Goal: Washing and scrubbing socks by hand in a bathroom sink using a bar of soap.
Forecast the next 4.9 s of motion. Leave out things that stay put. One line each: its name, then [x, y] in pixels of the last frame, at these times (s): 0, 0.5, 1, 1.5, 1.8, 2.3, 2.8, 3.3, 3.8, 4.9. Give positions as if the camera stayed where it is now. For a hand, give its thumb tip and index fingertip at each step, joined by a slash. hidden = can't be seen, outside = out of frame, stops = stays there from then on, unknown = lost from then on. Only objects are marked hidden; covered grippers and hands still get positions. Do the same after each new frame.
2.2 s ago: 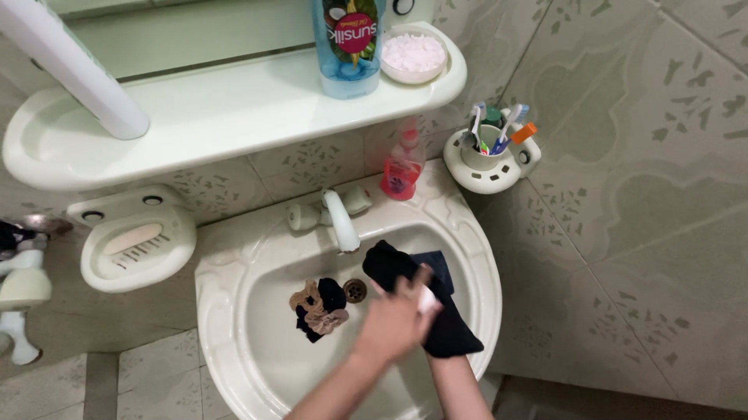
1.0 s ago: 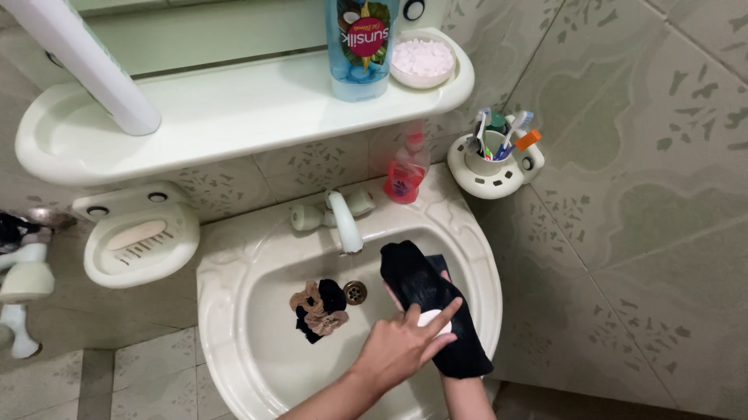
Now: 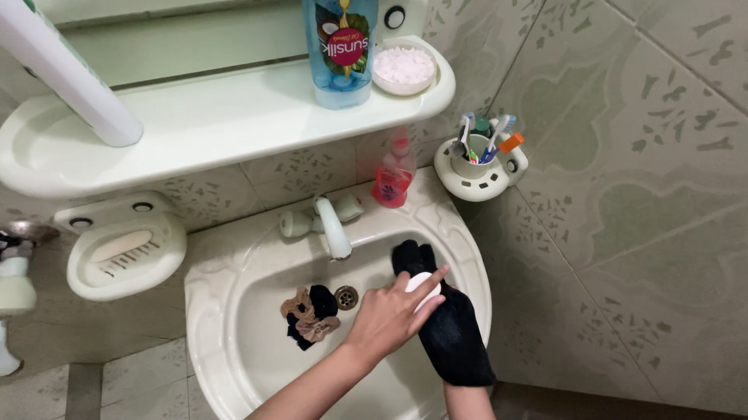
black sock: [449, 320] [444, 317] [450, 316] [449, 313] [452, 314] [439, 308] [435, 304] [420, 307] [428, 309] [412, 253]
pale pink soap bar: [422, 287] [409, 252] [421, 261] [397, 264] [425, 305] [454, 352] [463, 338] [407, 309] [410, 296] [399, 268]
left hand: [441, 303]/[446, 263] [424, 264]/[427, 237] [436, 266]/[428, 236] [407, 265]/[400, 234] [436, 310]/[435, 274] [465, 369]/[473, 327] [478, 359]/[482, 320] [431, 310]/[417, 287] [432, 303]/[431, 282] [417, 277]/[409, 241]
right hand: [421, 301]/[418, 297] [450, 276]/[419, 271] [459, 276]/[425, 262] [461, 281]/[426, 267] [461, 279]/[426, 265] [447, 284]/[430, 269] [466, 300]/[432, 275] [425, 276]/[402, 268] [438, 278]/[422, 276] [429, 283]/[416, 268]

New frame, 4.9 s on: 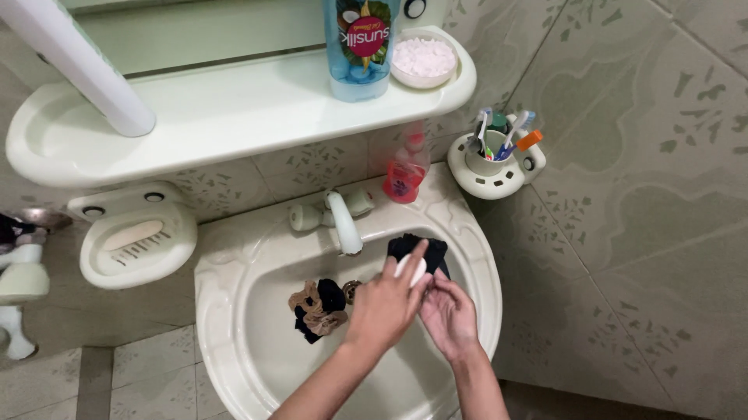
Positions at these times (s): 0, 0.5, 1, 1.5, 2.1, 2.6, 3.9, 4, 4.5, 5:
black sock: [422, 253] [424, 252] [437, 256] [457, 283] [424, 309] [357, 303] [428, 303] [427, 300] [430, 310] [415, 299]
pale pink soap bar: [410, 270] [403, 261] [410, 251] hidden hidden [311, 312] [289, 316] stops
left hand: [426, 278]/[419, 240] [427, 271]/[414, 227] [426, 260]/[416, 221] [425, 273]/[434, 264] [409, 306]/[412, 324] [328, 303]/[332, 307] [420, 273]/[422, 295] [418, 272]/[418, 282] [417, 284]/[418, 297] [405, 270]/[400, 267]
right hand: [437, 284]/[425, 268] [433, 269]/[418, 268] [456, 269]/[442, 258] [464, 275]/[457, 260] [443, 274]/[428, 287] [377, 294]/[364, 289] [442, 278]/[430, 288] [441, 281]/[430, 288] [442, 279]/[432, 285] [424, 278]/[418, 280]

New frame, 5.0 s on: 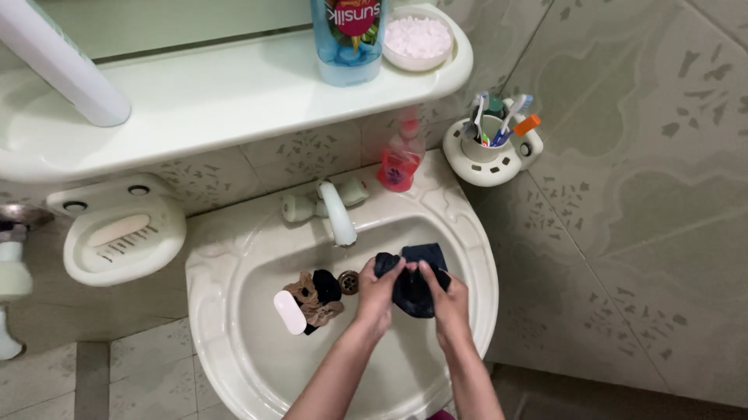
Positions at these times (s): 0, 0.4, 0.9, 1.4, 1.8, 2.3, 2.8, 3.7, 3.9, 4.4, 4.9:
black sock: [413, 291] [389, 284] [401, 290] [406, 289] [422, 281] [438, 291] [412, 263] [416, 282] [406, 290] [401, 294] [404, 282]
left hand: [403, 262]/[398, 258] [373, 265]/[370, 255] [381, 251]/[390, 262] [403, 251]/[401, 272] [435, 265]/[427, 294] [428, 284]/[425, 294] [390, 244]/[397, 246] [404, 254]/[407, 262] [384, 260]/[399, 270] [392, 262]/[387, 259] [382, 270]/[389, 258]
right hand: [422, 269]/[416, 271] [406, 283]/[400, 282] [433, 260]/[414, 256] [425, 263]/[406, 266] [436, 270]/[421, 266] [477, 236]/[461, 251] [430, 262]/[423, 244] [452, 254]/[440, 257] [432, 255]/[423, 262] [416, 256]/[410, 267] [419, 257]/[409, 254]

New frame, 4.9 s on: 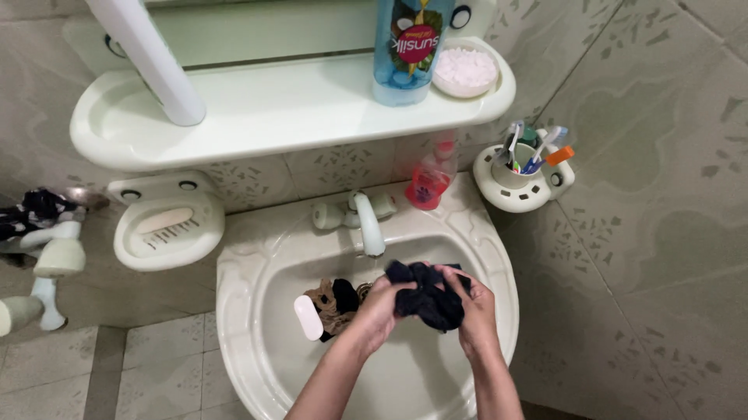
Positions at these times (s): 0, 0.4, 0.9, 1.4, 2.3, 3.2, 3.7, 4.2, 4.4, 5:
black sock: [428, 296] [416, 296] [414, 304] [416, 288] [429, 302] [430, 323] [452, 286] [438, 302] [440, 287] [435, 304]
left hand: [408, 282]/[415, 271] [412, 280]/[419, 262] [402, 280]/[401, 281] [410, 272]/[413, 253] [406, 282]/[402, 271] [410, 282]/[412, 268] [424, 298]/[422, 312] [427, 300]/[426, 303] [420, 291]/[408, 308] [401, 279]/[401, 297]
right hand: [445, 273]/[435, 269] [432, 286]/[428, 276] [457, 276]/[449, 298] [414, 310]/[410, 295] [450, 303]/[457, 295] [450, 298]/[444, 295] [457, 284]/[449, 273] [463, 281]/[448, 281] [454, 279]/[451, 263] [461, 284]/[451, 272]

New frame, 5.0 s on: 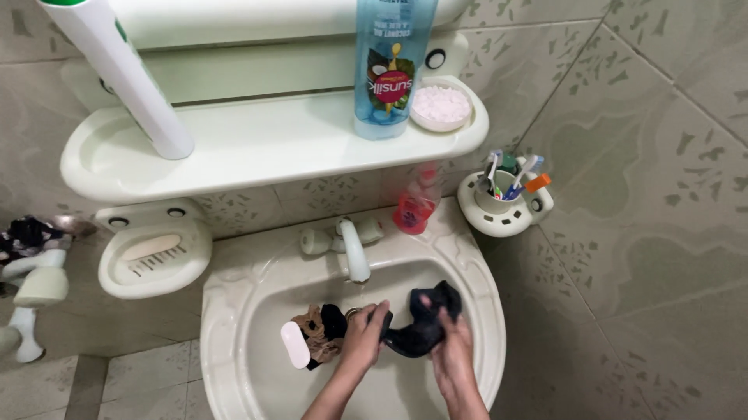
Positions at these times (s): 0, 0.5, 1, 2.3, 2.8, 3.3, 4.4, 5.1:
black sock: [423, 328] [409, 350] [418, 340] [399, 316] [421, 327] [421, 344] [389, 328] [403, 340]
left hand: [389, 303]/[390, 321] [401, 306]/[400, 326] [405, 333]/[407, 321] [396, 331]/[391, 336] [407, 340]/[413, 323] [433, 345]/[395, 357] [385, 320]/[391, 297] [399, 318]/[390, 331]
right hand: [447, 307]/[439, 295] [427, 316]/[426, 309] [437, 315]/[435, 325] [414, 325]/[416, 307] [456, 311]/[436, 323] [438, 308]/[425, 312] [387, 333]/[384, 330] [414, 326]/[405, 324]

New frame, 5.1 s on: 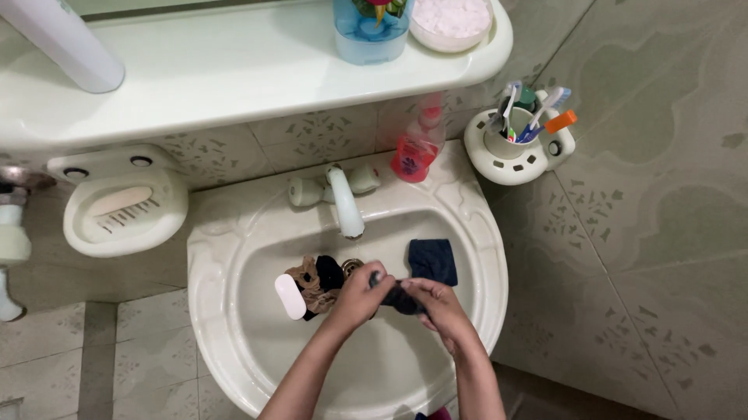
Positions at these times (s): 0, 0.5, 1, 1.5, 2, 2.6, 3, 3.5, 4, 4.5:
black sock: [400, 296] [406, 282] [402, 296] [396, 289] [413, 293] [437, 250] [441, 268] stops
left hand: [394, 278]/[384, 291] [403, 268]/[398, 273] [394, 273]/[402, 263] [398, 277]/[391, 288] [418, 280]/[406, 281] [445, 272]/[435, 243] [389, 301]/[398, 297] [289, 308]/[284, 286] [297, 311]/[289, 292] [300, 304]/[298, 278]
right hand: [411, 285]/[401, 283] [418, 269]/[413, 269] [421, 271]/[418, 280] [414, 275]/[417, 271] [433, 280]/[428, 298] [474, 262]/[473, 243] [434, 270]/[430, 260] [327, 303]/[320, 293] [315, 306]/[313, 289] [344, 281]/[334, 297]

